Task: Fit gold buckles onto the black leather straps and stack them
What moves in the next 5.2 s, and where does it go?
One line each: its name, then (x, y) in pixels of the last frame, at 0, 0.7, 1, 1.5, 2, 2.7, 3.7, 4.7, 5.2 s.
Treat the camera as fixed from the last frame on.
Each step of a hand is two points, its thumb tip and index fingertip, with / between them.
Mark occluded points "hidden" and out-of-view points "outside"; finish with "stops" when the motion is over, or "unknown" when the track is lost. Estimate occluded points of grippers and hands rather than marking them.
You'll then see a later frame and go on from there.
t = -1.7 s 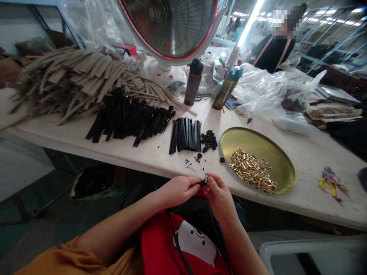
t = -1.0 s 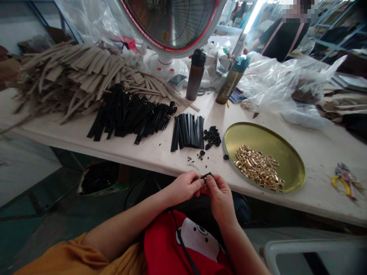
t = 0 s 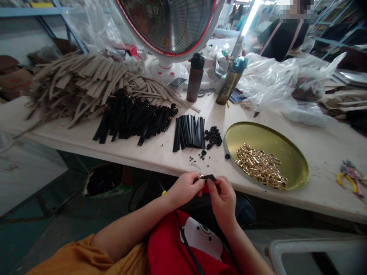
black leather strap: (207, 177) (208, 174) (211, 173) (207, 174) (212, 175) (208, 177) (202, 158) (205, 166) (204, 170)
small black keeper loop: hidden hidden hidden hidden hidden hidden (217, 135) (209, 165) (206, 169)
left hand: (205, 182)/(201, 188) (208, 178)/(205, 184) (210, 178)/(206, 182) (207, 178)/(204, 183) (208, 181)/(204, 185) (205, 182)/(202, 185) (201, 159)/(201, 165) (203, 168)/(204, 174) (202, 171)/(203, 177)
right hand: (209, 181)/(209, 187) (211, 173)/(211, 180) (209, 177)/(209, 175) (210, 174)/(208, 180) (212, 178)/(211, 178) (206, 182)/(205, 182) (220, 139)/(216, 137) (212, 164)/(211, 162) (209, 169)/(206, 167)

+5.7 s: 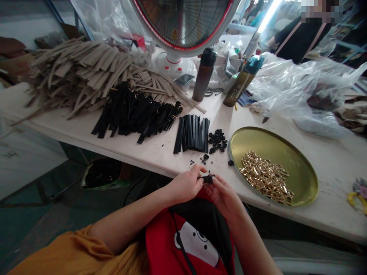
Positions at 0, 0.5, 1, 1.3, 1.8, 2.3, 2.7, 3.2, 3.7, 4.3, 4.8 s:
black leather strap: (207, 179) (206, 179) (201, 189) (198, 186) (201, 187) (205, 187) (205, 191) (201, 193) (198, 182) (165, 138) (163, 145)
gold buckle: hidden (206, 178) (204, 186) (208, 186) (216, 184) (218, 188) (219, 192) (214, 192) (207, 180) hidden hidden
left hand: (202, 181)/(206, 173) (201, 183)/(200, 181) (203, 188)/(200, 187) (198, 191)/(199, 188) (200, 195)/(202, 190) (205, 192)/(203, 195) (204, 194)/(201, 199) (200, 195)/(201, 199) (197, 184)/(200, 172) (170, 141)/(170, 136) (176, 134)/(177, 133)
right hand: (211, 178)/(210, 176) (212, 179)/(212, 176) (205, 189)/(202, 186) (207, 185)/(209, 191) (208, 182)/(211, 180) (211, 186)/(214, 183) (213, 188)/(216, 185) (206, 189)/(209, 187) (204, 181)/(203, 179) (216, 164)/(215, 162) (216, 165)/(214, 163)

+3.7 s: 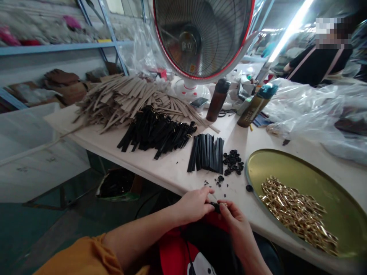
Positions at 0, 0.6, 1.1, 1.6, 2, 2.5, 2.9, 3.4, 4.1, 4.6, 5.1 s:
black leather strap: (215, 206) (182, 156) (180, 163) (178, 169) stops
black leather strap: hidden hidden hidden (202, 207) (201, 209) (201, 213) (201, 211) (203, 202) (203, 196) (197, 210) (198, 214)
gold buckle: (225, 205) hidden hidden (184, 155) stops
small black keeper loop: hidden hidden hidden hidden hidden hidden hidden hidden (235, 156) (234, 162) (227, 175)
left hand: (215, 209)/(217, 194) (187, 159)/(186, 154) (192, 152)/(193, 151) (210, 206)/(216, 201) (215, 198)/(220, 197) (216, 202)/(223, 201) (216, 199)/(222, 198) (214, 194)/(219, 194) (210, 189)/(216, 189) (208, 198)/(213, 196) (210, 201)/(218, 199)
right hand: (222, 206)/(220, 203) (234, 187)/(233, 185) (234, 189)/(232, 186) (265, 191)/(263, 187) (249, 189)/(249, 189) (255, 195)/(251, 195) (242, 176)/(237, 170) (234, 179)/(235, 171) (235, 157)/(236, 158) (235, 163)/(235, 163) (229, 177)/(230, 174)

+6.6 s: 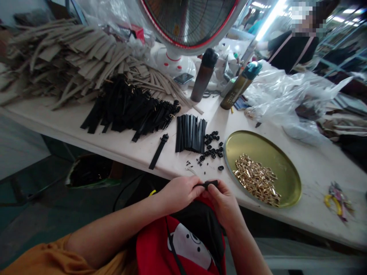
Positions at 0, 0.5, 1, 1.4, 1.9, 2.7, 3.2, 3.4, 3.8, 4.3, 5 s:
black leather strap: (205, 186) (196, 163) (200, 164) (198, 167) (193, 167) (202, 178) (202, 181) (201, 181) (204, 181) (202, 178) (206, 186)
gold buckle: hidden hidden (239, 160) (229, 156) (200, 175) (210, 173) (210, 178) (208, 178) (200, 185) (200, 181) (199, 188)
left hand: (203, 191)/(206, 190) (196, 165)/(195, 173) (199, 166)/(196, 174) (205, 174)/(200, 177) (198, 175)/(196, 176) (199, 181)/(201, 185) (196, 186)/(195, 188) (198, 186)/(197, 189) (201, 186)/(198, 191) (200, 182)/(196, 189) (205, 194)/(195, 197)
right hand: (208, 187)/(209, 184) (225, 173)/(225, 170) (239, 161)/(238, 162) (229, 158)/(226, 158) (201, 178)/(199, 183) (213, 174)/(214, 170) (211, 176)/(212, 175) (210, 178)/(209, 177) (206, 181)/(203, 185) (204, 179)/(202, 184) (202, 190)/(200, 188)

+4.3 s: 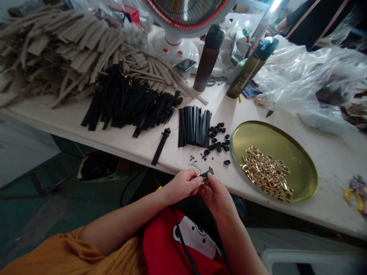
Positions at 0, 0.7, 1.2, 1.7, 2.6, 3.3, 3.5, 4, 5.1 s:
black leather strap: (206, 174) (211, 184) (202, 162) (201, 159) (202, 169) (201, 173) (204, 171) (205, 182) (197, 179)
small black keeper loop: hidden hidden hidden (217, 140) (212, 167) (209, 172) (207, 171) hidden hidden
left hand: (204, 179)/(200, 186) (209, 192)/(199, 194) (201, 166)/(200, 171) (199, 161)/(198, 166) (201, 173)/(202, 176) (201, 175)/(204, 178) (203, 175)/(205, 173) (198, 186)/(204, 174) (201, 184)/(206, 179)
right hand: (208, 175)/(206, 180) (206, 187)/(204, 185) (225, 152)/(222, 151) (219, 141)/(217, 140) (214, 170)/(215, 168) (212, 170)/(211, 167) (211, 171)/(210, 171) (216, 179)/(206, 183) (208, 175)/(210, 170)

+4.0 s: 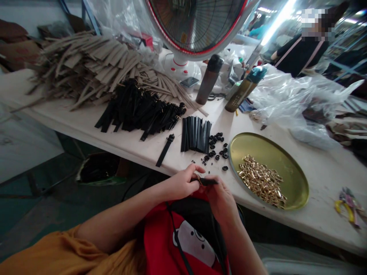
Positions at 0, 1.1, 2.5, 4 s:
black leather strap: (206, 181) (199, 178) (199, 189) hidden
gold buckle: (199, 180) hidden (212, 191) hidden
left hand: (199, 184)/(204, 174) (202, 183)/(206, 179) (198, 194)/(200, 190) (186, 131)/(183, 127)
right hand: (215, 178)/(207, 181) (208, 175)/(209, 172) (204, 186)/(204, 187) (209, 168)/(207, 164)

